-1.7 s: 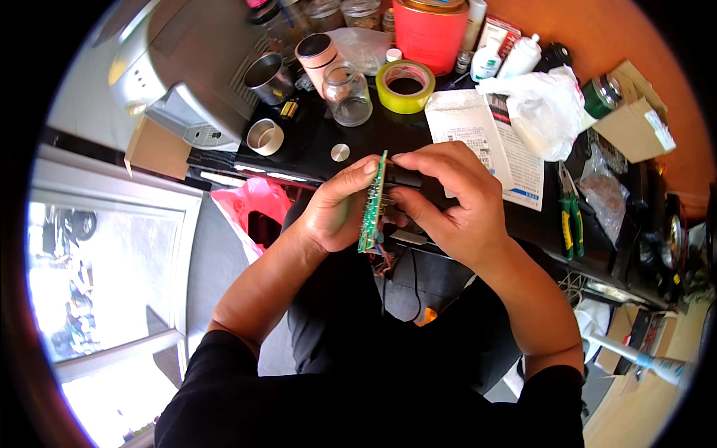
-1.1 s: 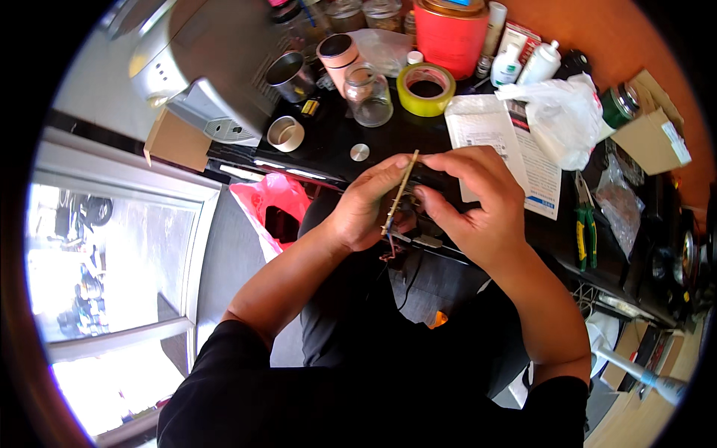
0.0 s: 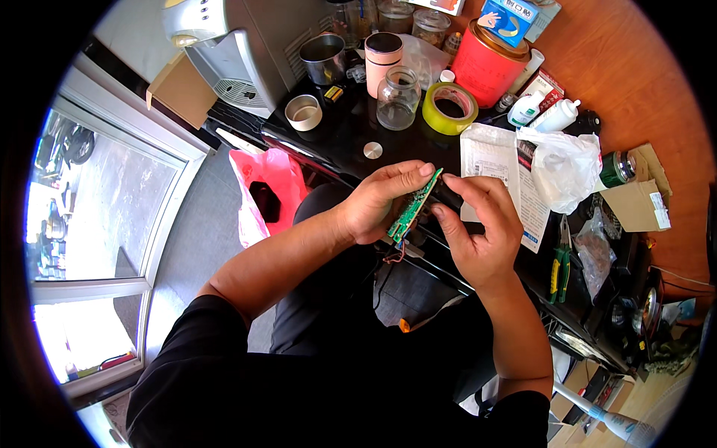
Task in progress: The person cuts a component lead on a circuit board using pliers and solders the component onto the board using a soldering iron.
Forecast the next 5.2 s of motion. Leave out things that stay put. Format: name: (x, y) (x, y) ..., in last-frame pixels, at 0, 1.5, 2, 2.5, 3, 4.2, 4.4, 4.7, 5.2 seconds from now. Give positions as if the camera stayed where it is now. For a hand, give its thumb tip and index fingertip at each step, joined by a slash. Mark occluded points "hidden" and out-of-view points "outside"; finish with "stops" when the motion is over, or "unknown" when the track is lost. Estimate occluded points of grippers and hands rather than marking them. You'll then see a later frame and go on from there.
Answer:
green and tan circuit board: (414, 209) (403, 207) (388, 216) (377, 213) (364, 218) (386, 247) (388, 256) stops
black cylindrical capacitor: (448, 197) (467, 184) (464, 180) (454, 164) (434, 176) (457, 213) (458, 222) stops
green and yellow pliers: (561, 260) (561, 260) (561, 260) (561, 260) (561, 260) (545, 266) (523, 255) (511, 246) (514, 238)
left hand: (427, 163)/(431, 183) (416, 153)/(439, 196) (425, 159)/(435, 198) (423, 150)/(445, 185) (421, 158)/(431, 188) (456, 203)/(466, 221) (458, 212)/(467, 227) (457, 220)/(467, 231) (457, 220)/(468, 227)
right hand: (438, 205)/(451, 180) (480, 190)/(461, 173) (486, 180)/(455, 170) (457, 174)/(452, 158) (485, 200)/(494, 179) (560, 283)/(568, 254) (555, 264)/(561, 232) (556, 263)/(557, 225) (557, 248)/(560, 217)

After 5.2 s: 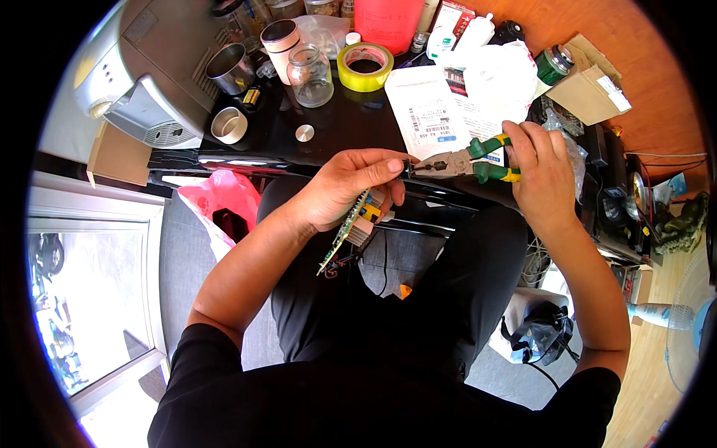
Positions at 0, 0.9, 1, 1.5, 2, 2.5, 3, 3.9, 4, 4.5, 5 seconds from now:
green and tan circuit board: (351, 230) (357, 228) (356, 227) (368, 227) (374, 235) (373, 236) (362, 232) (367, 238) (370, 235) (367, 237) (351, 227)
black cylindrical capacitor: (406, 169) (406, 167) (405, 167) (409, 173) (413, 183) (412, 189) (407, 198) (408, 200) (410, 195) (407, 200) (399, 192)
green and yellow pliers: (470, 162) (466, 165) (466, 166) (462, 182) (463, 193) (462, 195) (460, 201) (457, 201) (460, 196) (455, 199) (471, 193)
left hand: (400, 162)/(417, 166) (401, 158)/(414, 164) (400, 158)/(415, 164) (407, 160)/(416, 173) (412, 171)/(420, 183) (412, 169)/(419, 183) (420, 175)/(414, 211) (418, 176)/(414, 210) (421, 175)/(416, 208) (418, 179)/(412, 214) (409, 167)/(407, 208)
right hand: (519, 157)/(508, 125) (511, 156)/(514, 134) (507, 163)/(511, 142) (493, 185)/(505, 178) (496, 196)/(505, 188) (496, 196)/(504, 191) (496, 193)/(504, 193) (500, 197)/(500, 189) (502, 193)/(502, 185) (499, 194)/(498, 185) (512, 197)/(506, 168)

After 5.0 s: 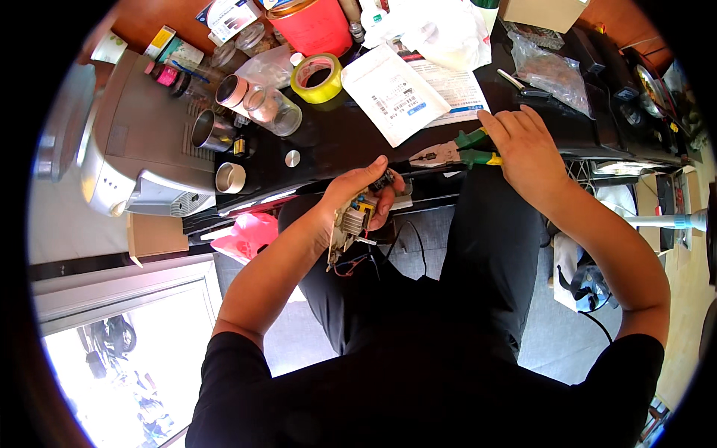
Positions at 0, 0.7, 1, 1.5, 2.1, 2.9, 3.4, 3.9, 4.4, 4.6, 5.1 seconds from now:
green and tan circuit board: (350, 228) (365, 236) (368, 238) (366, 236) (366, 238) (366, 238) (370, 237) (369, 235) (370, 232) (347, 225) (310, 218)
black cylindrical capacitor: (382, 180) (392, 179) (393, 178) (390, 171) (392, 173) (390, 174) (389, 168) (379, 165) (369, 162) (365, 160) (337, 154)
green and yellow pliers: (459, 152) (456, 157) (456, 157) (453, 149) (445, 146) (442, 151) (440, 147) (437, 146) (435, 142) (468, 118) (542, 110)
left hand: (381, 154)/(398, 192) (389, 158)/(405, 187) (389, 163)/(406, 182) (385, 169)/(405, 166) (387, 172)/(407, 160) (385, 167)/(405, 160) (387, 168)/(403, 157) (383, 162)/(402, 160) (381, 159)/(400, 153) (354, 148)/(383, 152) (320, 139)/(353, 140)
right hand: (505, 140)/(485, 113) (500, 142)/(478, 117) (504, 148)/(484, 129) (509, 139)/(484, 113) (495, 125)/(478, 104) (482, 131)/(485, 118) (492, 126)/(483, 114) (487, 124)/(483, 115) (487, 119)/(480, 110) (516, 120)/(502, 98) (547, 130)/(565, 126)

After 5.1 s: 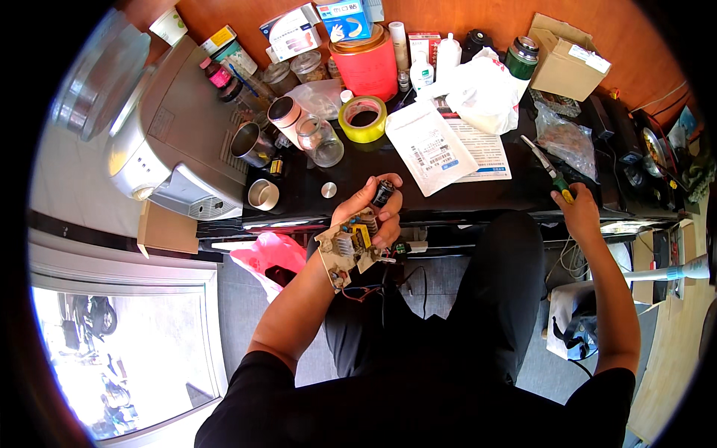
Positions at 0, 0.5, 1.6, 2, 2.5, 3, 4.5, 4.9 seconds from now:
green and tan circuit board: (348, 248) (349, 243) (378, 238) (383, 232) (395, 226) (369, 221) stops
black cylindrical capacitor: (382, 195) (379, 191) hidden hidden hidden (420, 180) hidden hidden
left hand: (369, 178)/(399, 185) (365, 177)/(394, 179) (366, 167)/(389, 168) (380, 176)/(403, 168) (393, 171)/(419, 169) (358, 169)/(376, 184) (366, 168)/(379, 180) (372, 165)/(384, 178)
right hand: (556, 192)/(572, 189) (548, 188)/(569, 183) (517, 158)/(520, 151) (391, 196)/(382, 180) (414, 171)/(407, 164) (416, 174)/(411, 170) (374, 176)/(370, 156) unknown

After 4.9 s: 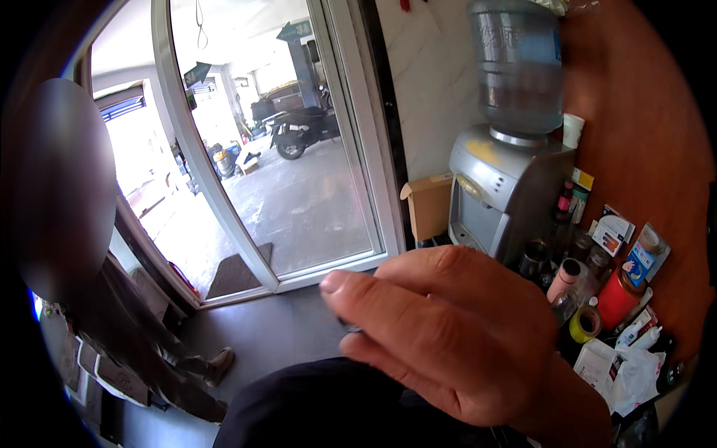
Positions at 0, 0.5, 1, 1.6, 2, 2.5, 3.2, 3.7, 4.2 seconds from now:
green and tan circuit board: (527, 366) (524, 364) (518, 360) (509, 355) (510, 357) (510, 362) (515, 363) (516, 367) (518, 370)
black cylindrical capacitor: (348, 325) (477, 340) (518, 341) (540, 362) (537, 360) (537, 359) (538, 358) (536, 362) (538, 366)
right hand: (347, 333)/(321, 265) (274, 332)/(182, 284) (504, 353)/(525, 324) (537, 369)/(550, 353) (530, 369)/(546, 353) (532, 368)/(545, 354) (534, 368)/(548, 356) (534, 368)/(545, 359) (534, 369)/(545, 362)

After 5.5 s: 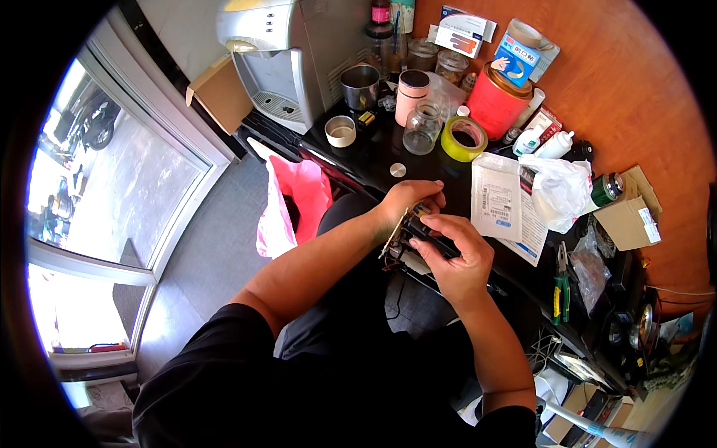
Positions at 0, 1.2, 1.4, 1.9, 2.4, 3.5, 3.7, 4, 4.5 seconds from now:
green and tan circuit board: (402, 233) (398, 239) (398, 239) (400, 237) (398, 246) (400, 254) (398, 253) (399, 254) (406, 253)
black cylindrical capacitor: (418, 230) (393, 247) (392, 247) (395, 245) (411, 250) (417, 259) (413, 259) (414, 261) (429, 263)
left hand: (439, 182)/(439, 202) (454, 194)/(449, 233) (456, 195)/(449, 232) (458, 202)/(448, 233) (449, 224)/(442, 235) (440, 258)/(441, 254) (439, 258)/(439, 253) (438, 260)/(437, 255) (453, 236)/(453, 244)
right hand: (417, 241)/(428, 223) (394, 257)/(399, 245) (394, 255)/(399, 243) (398, 254)/(401, 239) (407, 263)/(421, 238) (409, 277)/(416, 242) (405, 277)/(413, 243) (404, 280)/(414, 245) (423, 277)/(427, 246)

